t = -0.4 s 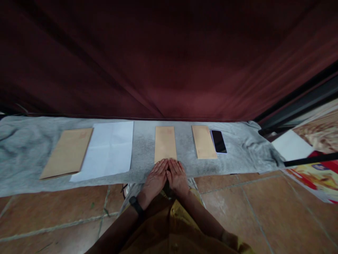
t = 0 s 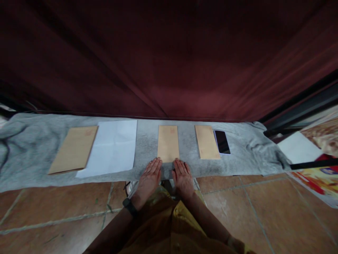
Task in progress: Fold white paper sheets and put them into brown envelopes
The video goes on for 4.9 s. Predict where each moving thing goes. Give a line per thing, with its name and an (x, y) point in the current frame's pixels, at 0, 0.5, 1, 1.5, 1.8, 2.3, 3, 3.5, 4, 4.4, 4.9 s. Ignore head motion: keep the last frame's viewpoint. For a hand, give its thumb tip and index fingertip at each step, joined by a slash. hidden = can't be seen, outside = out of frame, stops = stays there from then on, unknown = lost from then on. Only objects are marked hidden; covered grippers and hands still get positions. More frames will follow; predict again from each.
left hand: (160, 172)/(163, 162) (166, 172)/(170, 161) (163, 172)/(164, 161) (167, 171)/(169, 160) (166, 171)/(168, 160) (162, 169)/(160, 158) (164, 169)/(163, 159) (161, 161)/(158, 151) (163, 159)/(161, 158) (170, 158)/(167, 157) (174, 160)/(173, 159)
right hand: (173, 172)/(173, 161) (171, 170)/(170, 160) (170, 172)/(172, 160) (173, 168)/(174, 159) (170, 169)/(171, 159) (176, 169)/(177, 159) (171, 171)/(170, 161) (170, 171)/(170, 160) (170, 170)/(170, 160) (175, 161)/(172, 153) (177, 161)/(177, 163)

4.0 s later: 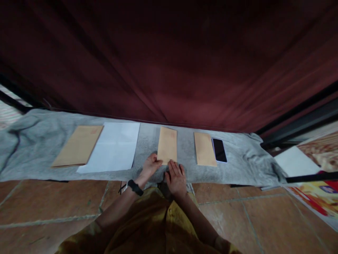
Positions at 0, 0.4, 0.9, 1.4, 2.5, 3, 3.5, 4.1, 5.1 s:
left hand: (162, 162)/(160, 161) (169, 160)/(165, 159) (172, 163)/(171, 162) (167, 161)/(164, 158) (167, 172)/(171, 164) (168, 175)/(169, 165) (175, 163)/(177, 155) (179, 149)/(179, 139) (169, 179)/(171, 167)
right hand: (168, 173)/(168, 163) (173, 164)/(170, 157) (175, 164)/(175, 166) unknown

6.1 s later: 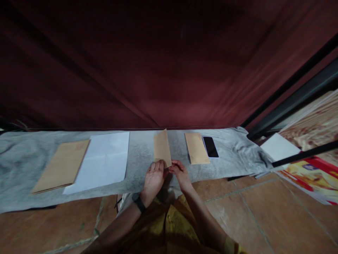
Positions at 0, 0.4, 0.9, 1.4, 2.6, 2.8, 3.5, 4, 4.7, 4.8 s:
brown envelope: (163, 148) (154, 147) (158, 154) stops
left hand: (164, 170)/(164, 163) (154, 158)/(155, 163) (160, 170)/(163, 175) (163, 185)/(163, 172) (156, 185)/(156, 170) (158, 185)/(154, 171) (160, 184)/(161, 171) (158, 184)/(158, 170) (156, 185)/(153, 170) (157, 185)/(154, 170)
right hand: (173, 165)/(171, 163) (170, 165)/(168, 163) (168, 168)/(169, 167) (172, 170)/(171, 165) (158, 182)/(162, 168) (162, 181)/(165, 168) (163, 184)/(162, 170) stops

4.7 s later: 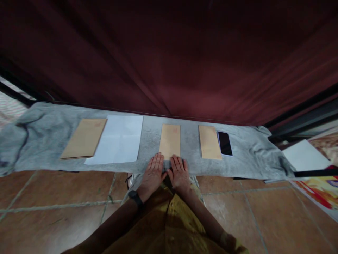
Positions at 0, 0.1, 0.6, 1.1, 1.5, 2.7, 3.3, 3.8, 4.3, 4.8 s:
brown envelope: (170, 141) (170, 142) (170, 142) (170, 143) (169, 143) (170, 140) (178, 138) (179, 144) (181, 145) (194, 143)
left hand: (165, 171)/(163, 157) (165, 171)/(164, 157) (168, 172)/(172, 159) (169, 175)/(170, 159) (169, 175)/(168, 158) unknown
right hand: (170, 170)/(171, 159) (170, 170)/(172, 159) (172, 170)/(174, 159) (174, 171)/(177, 159) (174, 172)/(178, 159) (174, 166)/(179, 155) (184, 159)/(180, 158) (184, 160)/(183, 160) (192, 160)/(190, 163) (204, 160)/(201, 162)

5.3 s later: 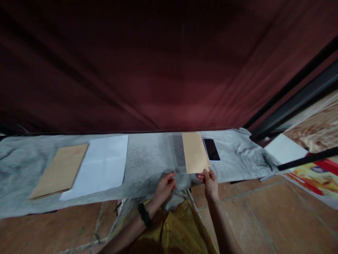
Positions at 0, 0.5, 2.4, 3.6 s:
brown envelope: (195, 152) (181, 157) (199, 151) (197, 153)
left hand: (178, 180)/(177, 176) (144, 174)/(144, 166) unknown
right hand: (205, 169)/(205, 172) (193, 173)/(193, 175) (210, 163)/(212, 163) (192, 172)/(194, 168)

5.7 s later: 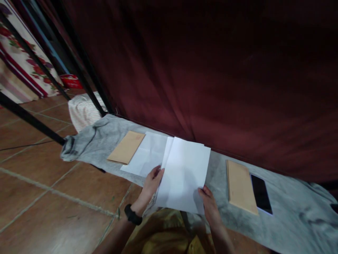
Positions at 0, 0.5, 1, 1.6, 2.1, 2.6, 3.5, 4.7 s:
white paper sheet: (184, 174) (178, 171) (194, 164) (232, 135) (157, 162) (180, 173) (196, 179) (197, 175)
white paper sheet: (177, 173) (158, 162) (150, 162) (148, 165) (141, 157) (151, 157) (156, 157) (156, 157)
left hand: (163, 170)/(162, 169) (147, 159)/(145, 165) (138, 158)/(140, 157) (139, 159)/(139, 155) (139, 154)/(139, 155) (139, 153)/(139, 147) (176, 171)/(177, 164) (190, 176)/(189, 165)
right hand: (198, 188)/(197, 186) (192, 184)/(192, 183) (201, 178)/(202, 177) (195, 147)/(191, 146) (173, 172)/(172, 171) (196, 179)/(196, 180) (214, 182)/(214, 179) (199, 179)/(203, 169)

